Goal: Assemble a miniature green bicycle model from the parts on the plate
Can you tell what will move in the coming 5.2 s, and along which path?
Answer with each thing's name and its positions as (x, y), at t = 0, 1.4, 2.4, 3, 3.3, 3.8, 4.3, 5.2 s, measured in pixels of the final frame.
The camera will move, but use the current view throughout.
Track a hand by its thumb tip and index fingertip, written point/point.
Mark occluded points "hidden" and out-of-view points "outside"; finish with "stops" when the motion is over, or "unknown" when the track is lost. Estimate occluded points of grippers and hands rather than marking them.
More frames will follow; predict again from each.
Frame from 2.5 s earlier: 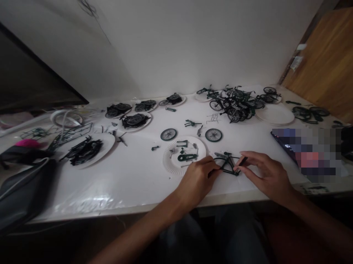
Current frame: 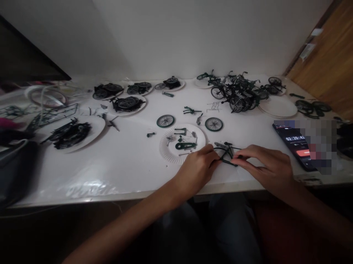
small black screwdriver: hidden (240, 157) (236, 139) (237, 139) (236, 138) (237, 138) (237, 138) (234, 142)
right hand: (235, 160)/(232, 155) (243, 158)/(232, 154) (231, 139)/(235, 136) (233, 138)/(238, 137) (233, 138)/(237, 138) (231, 138)/(236, 137) (234, 139)/(232, 125) (238, 136)/(228, 129)

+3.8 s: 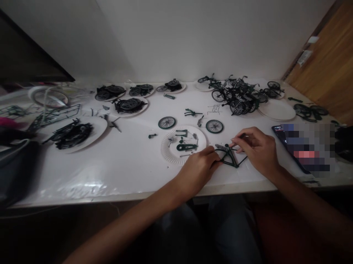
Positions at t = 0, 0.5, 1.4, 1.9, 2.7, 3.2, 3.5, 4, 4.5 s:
right hand: (232, 140)/(237, 139) (234, 141)/(232, 127) (239, 139)/(229, 131) (238, 139)/(229, 128) (237, 137)/(232, 132) (235, 138)/(233, 138) (234, 139)/(230, 129) (231, 140)/(233, 144) (240, 138)/(233, 134)

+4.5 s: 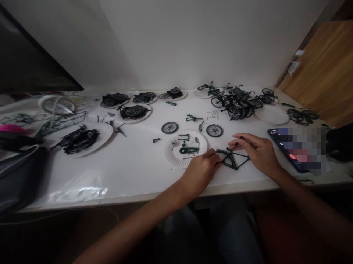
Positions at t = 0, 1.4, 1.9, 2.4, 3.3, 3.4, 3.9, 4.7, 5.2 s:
small black screwdriver: (237, 143) (246, 140) (242, 140) (241, 142) (241, 146) (241, 146) (241, 145) (235, 140) (235, 140)
left hand: (220, 162)/(220, 165) (180, 151)/(184, 150) unknown
right hand: (238, 140)/(232, 138) (239, 138)/(236, 138) (241, 140)/(235, 128) (238, 141)/(233, 140) (235, 144)/(231, 143) (235, 144)/(231, 144) (236, 143)/(234, 144) (211, 119)/(202, 119) (199, 119)/(197, 120)

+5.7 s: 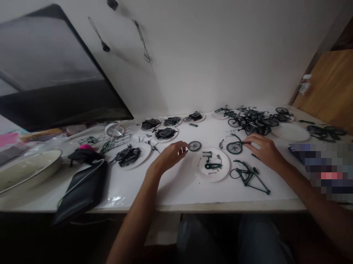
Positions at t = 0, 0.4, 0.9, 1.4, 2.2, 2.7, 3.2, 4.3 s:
small black bicycle part: hidden hidden hidden (166, 177) (166, 177) (166, 177) (166, 177) (177, 166)
left hand: (186, 150)/(190, 150) (186, 152)/(189, 152) (187, 155)/(189, 156) (174, 149)/(179, 149) (176, 146)/(179, 148) (177, 147)/(178, 152) (177, 148)/(178, 153) (179, 167)/(185, 164)

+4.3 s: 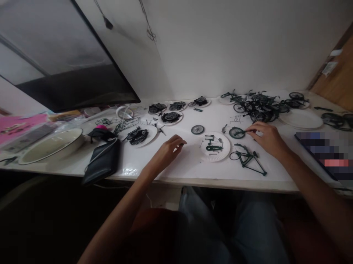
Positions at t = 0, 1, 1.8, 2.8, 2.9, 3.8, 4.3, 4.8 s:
left hand: (182, 147)/(187, 146) (185, 147)/(187, 147) (182, 148)/(185, 145) (185, 150)/(185, 150) (185, 149)/(185, 148) (185, 151)/(183, 151) (185, 150)/(184, 151) (181, 148)/(184, 148)

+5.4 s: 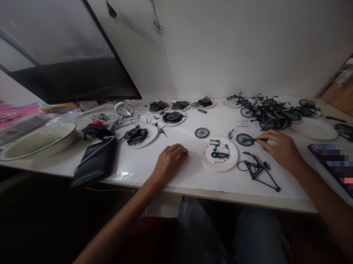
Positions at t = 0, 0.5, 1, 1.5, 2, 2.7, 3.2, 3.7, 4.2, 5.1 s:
green miniature front fork: (249, 140) (249, 140) (249, 140) (250, 140) (248, 139) (217, 129) (220, 131) (222, 134) stops
tiny grey bicycle fitting: hidden hidden hidden hidden hidden (193, 131) (242, 140) (261, 165) hidden hidden
left hand: (185, 154)/(187, 154) (182, 153)/(187, 152) (186, 154)/(188, 152) (180, 151)/(185, 146) (177, 146)/(181, 146) (193, 132)/(195, 133) (240, 140)/(238, 141) (253, 162)/(253, 159) (232, 141)/(232, 144) (256, 175)/(255, 176)
right hand: (258, 141)/(256, 141) (258, 141)/(257, 142) (258, 141)/(258, 141) (259, 140)/(258, 141) (258, 140)/(258, 141) (223, 130)/(222, 129) (244, 142)/(243, 140) (261, 172)/(260, 166) (263, 182)/(252, 180) (266, 184)/(266, 175)

